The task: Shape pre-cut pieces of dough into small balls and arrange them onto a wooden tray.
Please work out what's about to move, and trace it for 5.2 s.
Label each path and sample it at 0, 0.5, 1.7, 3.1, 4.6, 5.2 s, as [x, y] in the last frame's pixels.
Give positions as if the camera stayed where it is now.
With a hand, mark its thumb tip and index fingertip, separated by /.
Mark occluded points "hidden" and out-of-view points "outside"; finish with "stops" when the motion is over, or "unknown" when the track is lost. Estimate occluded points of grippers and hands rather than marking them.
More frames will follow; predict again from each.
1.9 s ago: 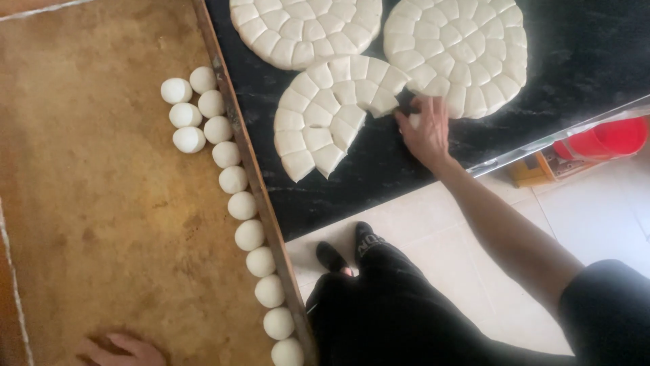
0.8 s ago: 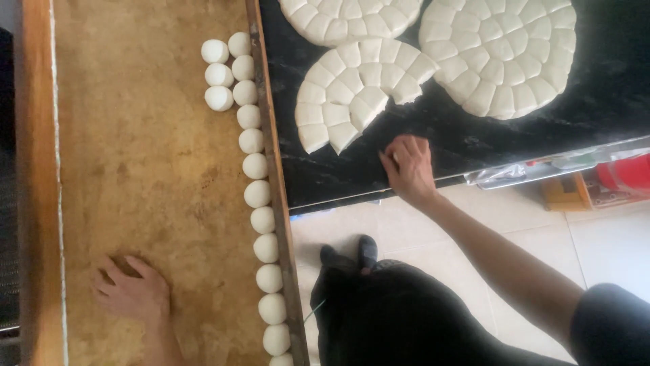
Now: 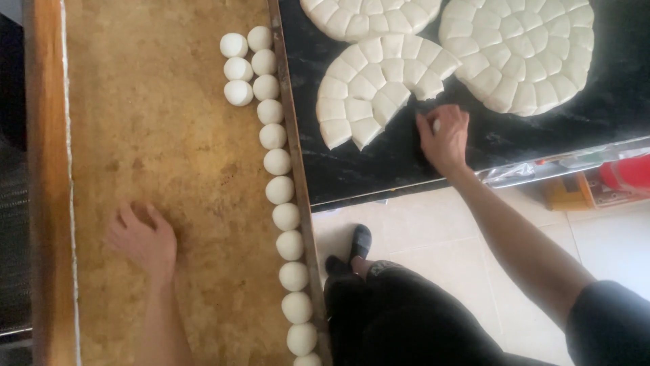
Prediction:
white dough piece: [437, 125] [451, 175] [191, 77] stops
white dough piece: [428, 86] [428, 86] [428, 86] [433, 106] [427, 123] [275, 110]
left hand: [150, 206]/[131, 202] [160, 176]/[141, 166] [163, 176]/[138, 166] [152, 180]/[134, 176] [154, 177]/[132, 169] [148, 179]/[132, 173]
right hand: [421, 116]/[429, 123] [433, 180]/[449, 160] [333, 46]/[334, 30] [411, 104]/[431, 100] [408, 118]/[418, 121] [263, 134]/[256, 98]

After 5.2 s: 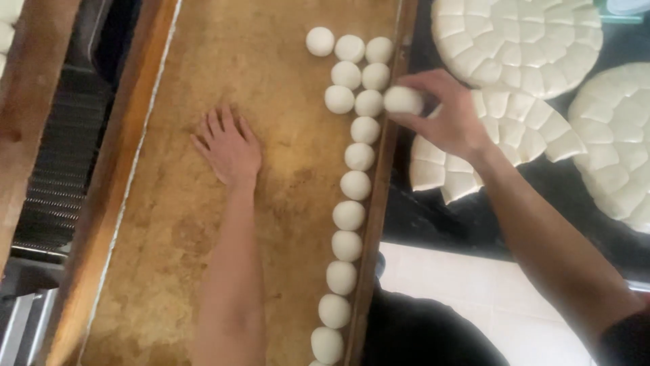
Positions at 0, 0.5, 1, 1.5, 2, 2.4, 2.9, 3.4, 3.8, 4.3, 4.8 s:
white dough piece: [403, 102] [311, 65] stops
white dough piece: [565, 145] [565, 145] [567, 147] [582, 188] [534, 197] [544, 178] [544, 179] [533, 181] [559, 185] [460, 171] [326, 125]
right hand: [392, 122]/[401, 84] [339, 63]/[336, 33] [557, 155]/[582, 137] [587, 197]/[601, 189] [515, 181]/[527, 190] [516, 160]/[539, 167] [519, 161]/[538, 167] [513, 168]/[525, 172] [544, 172]/[554, 178] [451, 188]/[459, 157] [334, 136]/[327, 107]

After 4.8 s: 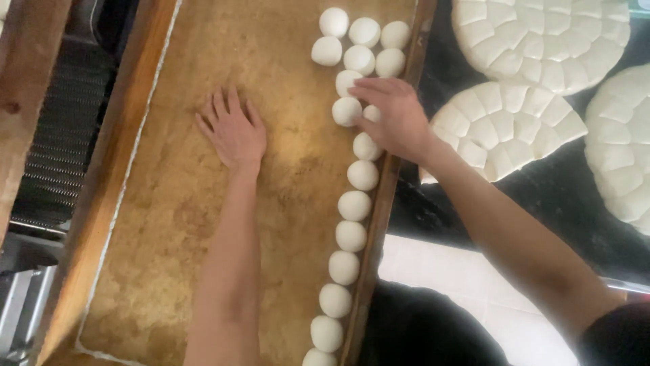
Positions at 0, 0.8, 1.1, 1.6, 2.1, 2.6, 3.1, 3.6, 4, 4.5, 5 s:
white dough piece: [346, 111] [359, 114] stops
white dough piece: [571, 126] [589, 133] outside [541, 188] [536, 197] [531, 197] [535, 203] [561, 214] [439, 180] [349, 143] [349, 143]
white dough piece: [556, 110] [556, 110] [556, 110] [556, 110] [556, 110] [556, 110] [556, 110] [556, 110] [556, 110] [556, 110] [553, 125]
left hand: [250, 103]/[234, 90] [262, 98]/[247, 82] [258, 99]/[244, 83] [254, 102]/[241, 87] [255, 99]/[240, 86] [255, 105]/[241, 92] [256, 107]/[242, 93] [255, 110]/[241, 98] [264, 116]/[247, 99] [263, 115]/[246, 101] [255, 111]/[241, 97]
right hand: [354, 123]/[349, 93] [587, 133]/[598, 133] outside [530, 173]/[543, 181] [523, 186]/[534, 192] [520, 186]/[528, 191] [524, 195]/[529, 197] [540, 215]/[571, 197] [434, 200]/[439, 163] [390, 155]/[386, 131] [550, 117]/[553, 139]

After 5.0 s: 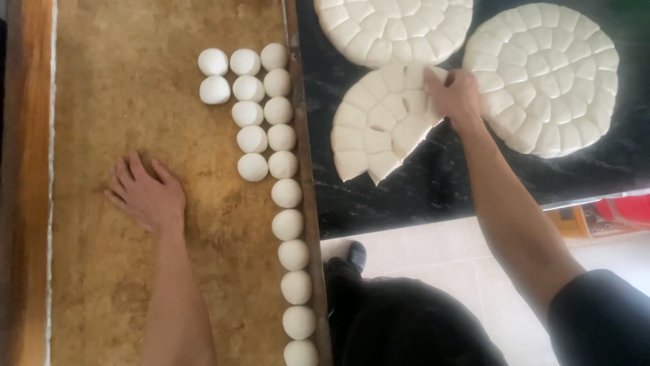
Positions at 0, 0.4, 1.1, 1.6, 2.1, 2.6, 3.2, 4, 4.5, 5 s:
white dough piece: [436, 78] [484, 52] [445, 150] [446, 157] [447, 163] [453, 167] [468, 179] [341, 180] [260, 181] [260, 181]
white dough piece: [433, 110] [433, 110] [433, 110] [433, 110] [433, 110] [433, 110] [433, 110] [433, 110] [443, 101] [481, 154]
left hand: [156, 163]/[135, 154] [155, 159]/[134, 150] [154, 155]/[134, 144] [152, 158]/[132, 149] [157, 158]/[137, 151] [156, 161]/[138, 153] [169, 157]/[148, 147] [165, 160]/[140, 152] [159, 150]/[139, 140] [159, 149]/[115, 133]
right hand: [429, 73]/[441, 91] [472, 53]/[506, 36] [430, 143]/[437, 142] [431, 150]/[438, 152] [435, 161]/[439, 159] [441, 166]/[443, 160] [456, 190]/[473, 164] [343, 134]/[339, 121] [425, 108]/[443, 102] [473, 155]/[470, 157]

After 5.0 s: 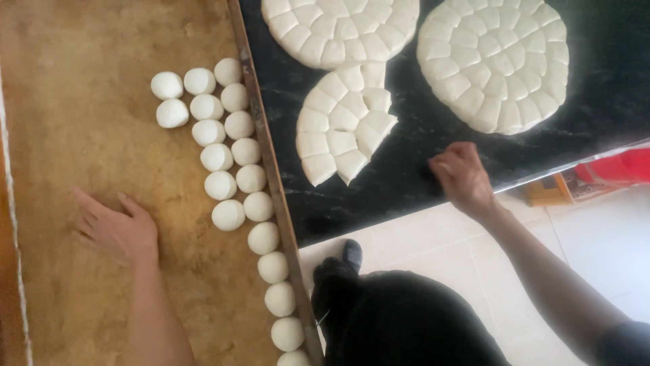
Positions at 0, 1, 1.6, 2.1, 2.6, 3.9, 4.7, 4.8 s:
white dough piece: [444, 166] [440, 165] [438, 125] [427, 121] [368, 142] [132, 102] stops
white dough piece: [351, 165] [351, 165] [351, 165] [351, 165] [351, 165] [351, 165] [369, 184] [399, 189]
left hand: [123, 198]/[74, 190] [124, 196]/[88, 190] [123, 196]/[89, 190] [119, 199]/[86, 197] [128, 207]/[95, 204] [121, 197]/[100, 192] [118, 203]/[94, 199] [117, 202]/[92, 197]
right hand: [436, 168]/[434, 169] [424, 164]/[433, 159] [423, 117]/[431, 118] [410, 113]/[419, 119] [360, 159]/[363, 127] [400, 144]/[404, 146] [368, 189]/[375, 175] [396, 195]/[409, 152]

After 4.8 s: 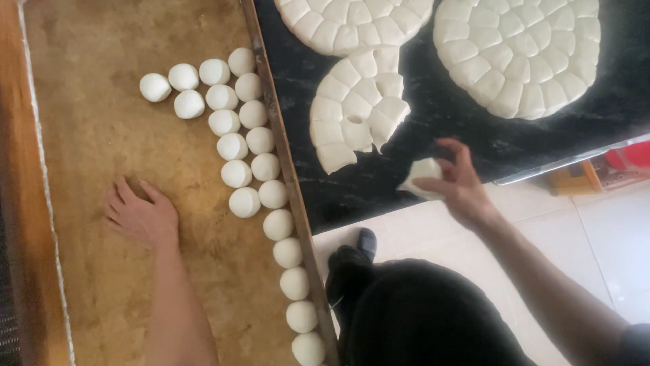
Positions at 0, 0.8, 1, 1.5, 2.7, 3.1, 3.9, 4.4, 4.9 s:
white dough piece: [424, 178] [462, 128] [432, 146] [434, 148] [390, 131] [128, 99] [122, 89] stops
white dough piece: [382, 127] [382, 127] [382, 127] [382, 127] [382, 127] [382, 127] [382, 127] [372, 127] [451, 162]
right hand: [421, 184]/[436, 140] [444, 127]/[451, 117] [416, 145]/[423, 145] [418, 147]/[424, 146] [386, 149]/[394, 118] [143, 106]/[114, 81] [399, 85]/[406, 78] [370, 102]/[367, 110] [443, 158]/[460, 132]

